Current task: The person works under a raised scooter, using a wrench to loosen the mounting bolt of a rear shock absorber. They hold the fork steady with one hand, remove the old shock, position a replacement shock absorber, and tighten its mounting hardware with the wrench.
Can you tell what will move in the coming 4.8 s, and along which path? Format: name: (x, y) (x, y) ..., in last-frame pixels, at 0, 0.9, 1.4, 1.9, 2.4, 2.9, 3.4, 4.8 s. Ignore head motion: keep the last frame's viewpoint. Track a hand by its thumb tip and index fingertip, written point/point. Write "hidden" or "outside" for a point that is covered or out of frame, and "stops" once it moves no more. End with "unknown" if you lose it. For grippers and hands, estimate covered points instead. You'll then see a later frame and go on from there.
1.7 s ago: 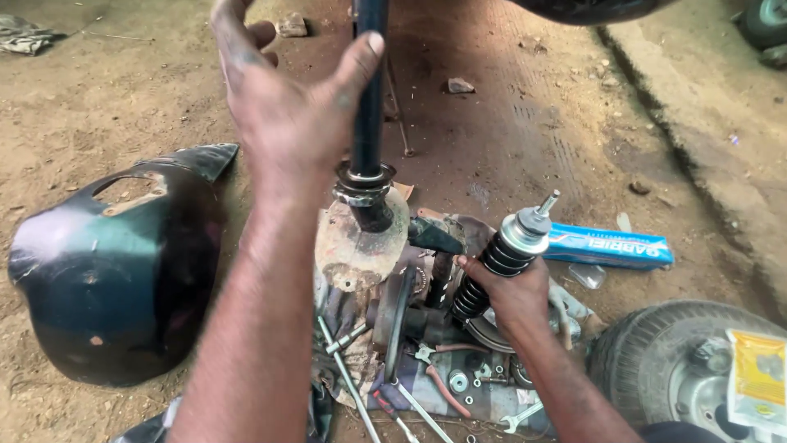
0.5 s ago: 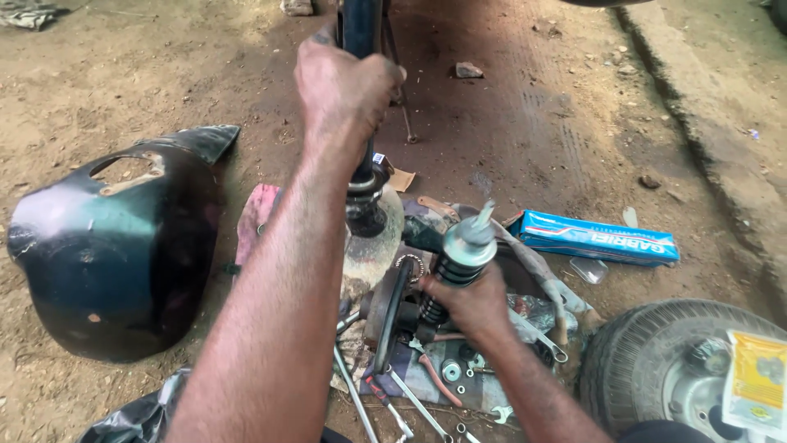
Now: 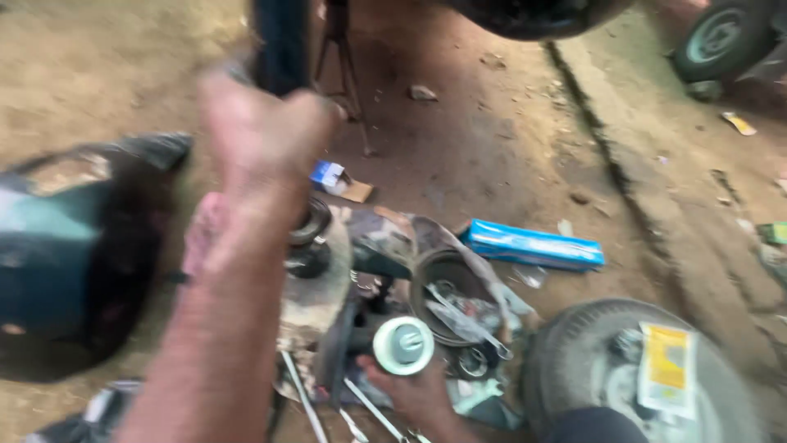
black steering fork assembly: (307, 221) (222, 254) (210, 259) (205, 261) (177, 241) (191, 245) (189, 258) (226, 261)
coil spring shock absorber: (402, 348) (390, 329) (391, 323) (388, 327) (431, 346) (410, 330) (403, 323) (398, 310)
left hand: (327, 92)/(313, 47) (237, 32)/outside (210, 52)/(139, 16) (202, 48)/(121, 7) (160, 40)/(120, 46) (198, 29)/(142, 37) (194, 46)/(124, 25) (241, 116)/(187, 98)
right hand: (379, 358)/(394, 323) (360, 355)/(382, 310) (365, 351)/(384, 310) (363, 353)/(380, 308) (391, 372)/(408, 327) (374, 350)/(393, 331) (373, 344)/(396, 300) (372, 324)/(398, 291)

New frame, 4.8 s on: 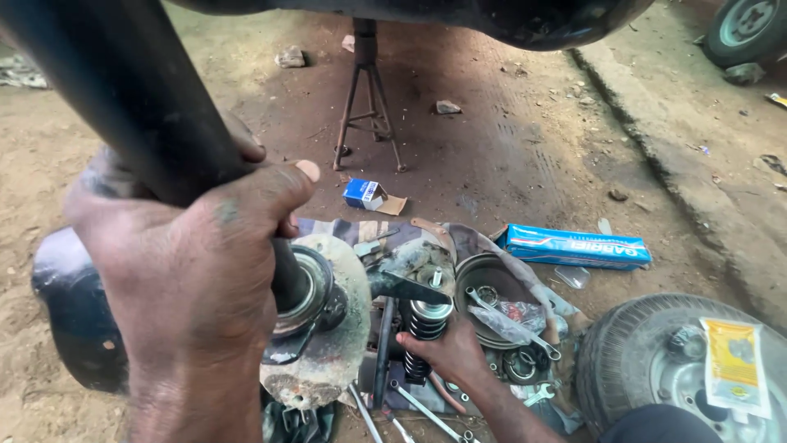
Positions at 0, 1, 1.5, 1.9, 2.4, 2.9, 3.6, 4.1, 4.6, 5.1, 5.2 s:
black steering fork assembly: (293, 289) (241, 272) (298, 277) (335, 244) (321, 270) (282, 272) (291, 263) (290, 261) (303, 267) (323, 283) (328, 282)
coil spring shock absorber: (425, 327) (400, 319) (424, 326) stops
round metal cap washer with bushing: hidden hidden (457, 378) (466, 375) (475, 372) (457, 377) (455, 380) (474, 337) (500, 279) (444, 264) (443, 264)
left hand: (299, 168)/(258, 158) (211, 142)/(179, 156) (284, 134)/(230, 135) (324, 134)/(328, 159) (312, 150)/(314, 177) (244, 162)/(251, 192) (259, 158)/(261, 189) (269, 156)/(275, 178) (298, 157)/(278, 168) (315, 144)/(294, 144) (316, 146)/(295, 144)
right hand: (402, 343)/(424, 308) (372, 333)/(395, 302) (486, 362)/(481, 355) (452, 383)/(447, 363) (483, 376)/(478, 366) (466, 384)/(466, 373) (456, 392)/(460, 371) (448, 388)/(445, 359) (507, 281)/(496, 263) (439, 249)/(440, 249) (437, 253)/(447, 249)

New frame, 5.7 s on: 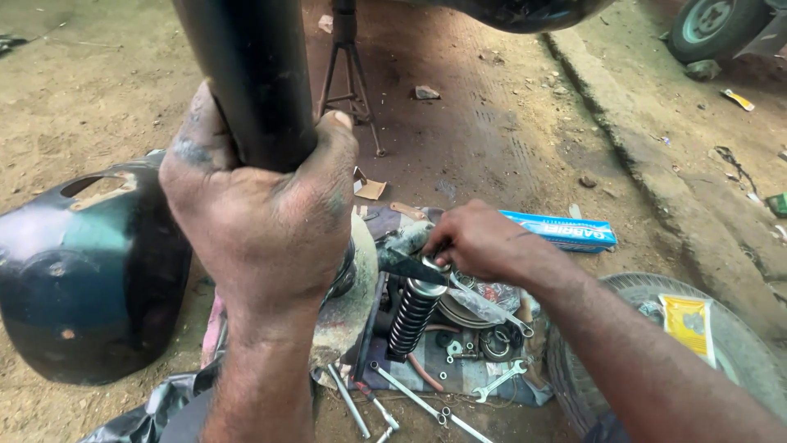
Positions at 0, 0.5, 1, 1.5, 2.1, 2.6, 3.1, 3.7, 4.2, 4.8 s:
black steering fork assembly: (346, 261) (310, 253) (287, 238) (296, 255) (306, 264) (303, 269) (306, 267) (308, 268) stops
small steel nut: hidden hidden hidden (442, 244) (413, 262) (414, 267) (408, 276) (421, 270) stops
left hand: (330, 125)/(312, 117) (291, 131)/(251, 114) (266, 133)/(271, 152) (269, 133)/(235, 122) (293, 134)/(269, 124) (291, 131)/(269, 121) (286, 141)/(263, 135) (291, 138)/(271, 138) (287, 141)/(272, 148) (294, 139)/(274, 145)
right hand: (438, 264)/(429, 253) (474, 331)/(467, 329) (449, 381)/(447, 378) (462, 248)/(446, 242) (440, 251)/(414, 252) (416, 241)/(441, 246) (427, 230)/(416, 220) (452, 247)/(441, 226) (463, 248)/(464, 219) (449, 277)/(449, 242)

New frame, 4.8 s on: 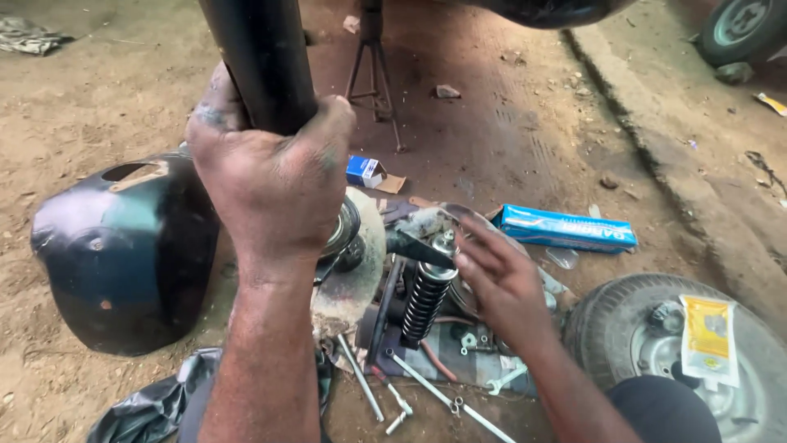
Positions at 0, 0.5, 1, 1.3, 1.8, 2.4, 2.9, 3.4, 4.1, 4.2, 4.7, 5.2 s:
black steering fork assembly: (344, 229) (347, 226) (344, 228) (346, 230) (353, 230) (330, 220) (357, 217) (366, 236) (363, 246) (358, 245) (325, 225) (339, 230)
silver open-ended wrench: (509, 377) (509, 377) (509, 377) (509, 377) (509, 377) (509, 377) (501, 351) (500, 224) (421, 193) (445, 194) (527, 238) (489, 234)
left hand: (334, 102)/(316, 105) (332, 101)/(323, 129) (330, 105)/(317, 113) (333, 106)/(322, 127) (340, 104)/(326, 105) (314, 93)/(290, 96) (343, 110)/(328, 128) (359, 118)/(339, 122) (365, 114)/(351, 90) (363, 116)/(348, 91) (323, 111)/(306, 106) (344, 128)/(336, 121)
right hand: (470, 255)/(472, 222) (459, 261)/(464, 224) (478, 276)/(474, 232) (484, 267)/(478, 227) (491, 263)/(488, 227) (503, 386)/(496, 371) (504, 347)/(502, 337) (513, 219)/(521, 198) (417, 193)/(416, 172) (437, 174)/(437, 160) (548, 225)/(543, 217) (515, 224)/(513, 217)

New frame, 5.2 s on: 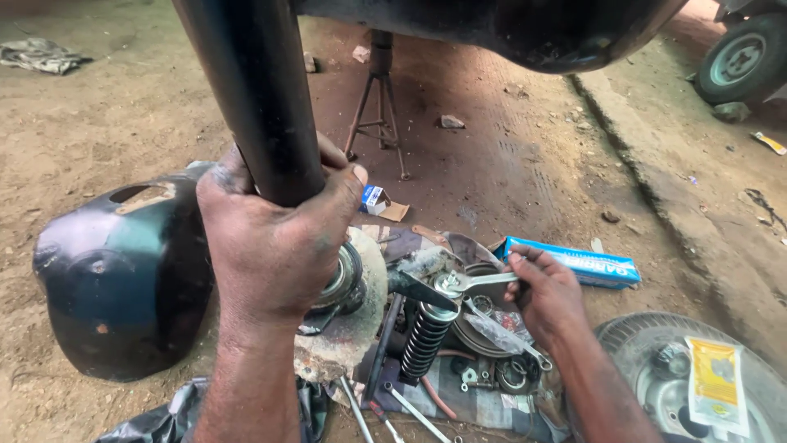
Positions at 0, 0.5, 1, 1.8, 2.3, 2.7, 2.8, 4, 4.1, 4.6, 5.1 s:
black steering fork assembly: (341, 277) (349, 286) (327, 285) (319, 294) (330, 308) (329, 308) (302, 264) (290, 264) (297, 242) (249, 278) (281, 293)
small steel nut: (451, 282) (448, 283) (445, 284) (437, 296) (430, 301) (433, 304) (437, 317) (438, 297) (445, 295) (429, 312) (443, 318)
silver open-ended wrench: (494, 279) (485, 274) (476, 268) hidden (419, 292) (333, 333) (332, 334) (310, 345) (342, 339) (415, 326) hidden
left hand: (350, 174)/(343, 168) (352, 183)/(342, 178) (320, 183)/(309, 183) (319, 192)/(303, 201) (342, 240)/(333, 221) (317, 232)/(322, 234) (339, 239)/(338, 235) (334, 232)/(327, 230) (341, 228)/(338, 231) (307, 258)/(303, 256) (324, 268)/(321, 267)
right hand: (520, 258)/(518, 251) (452, 287)/(424, 257) (514, 249)/(507, 239) (483, 350)/(468, 351) (476, 274)/(482, 270) (482, 344)/(488, 359) (448, 342)/(454, 363) (488, 319)/(501, 340) (456, 325)/(461, 344) (506, 302)/(503, 296) (478, 332)/(470, 362)

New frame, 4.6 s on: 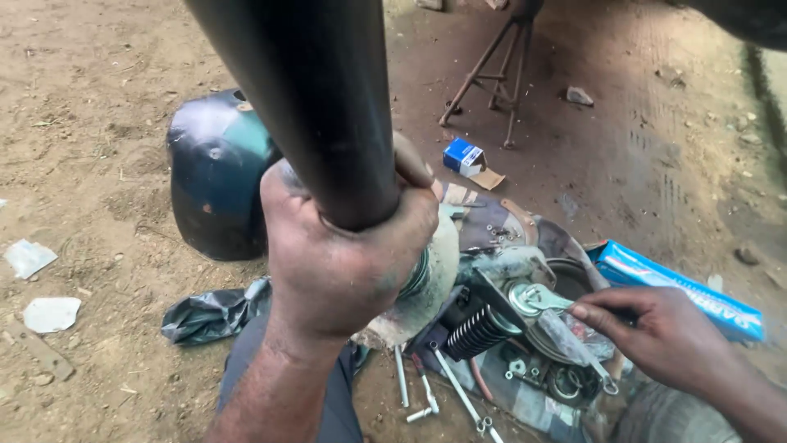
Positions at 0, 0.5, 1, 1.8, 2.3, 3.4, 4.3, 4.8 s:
black steering fork assembly: (363, 203) (388, 228) (355, 219) (382, 246) (385, 239) (431, 264) (458, 275) (433, 269)
silver open-ended wrench: (568, 305) (547, 346) (556, 327) (531, 343) (574, 341) (566, 333) (543, 341) (553, 334)
left hand: (423, 199)/(422, 196) (436, 216)/(436, 213) (422, 206)/(425, 205) (438, 222)/(433, 221) (444, 226)/(443, 227) (435, 210)/(406, 185) (512, 166)/(503, 147) (490, 178)/(482, 177)
right hand: (586, 315)/(582, 308) (544, 335)/(528, 361) (551, 320)/(550, 361) (530, 330)/(522, 362) (573, 347)/(572, 383) (554, 333)/(570, 364) (548, 334)/(538, 340) (545, 321)/(558, 351)

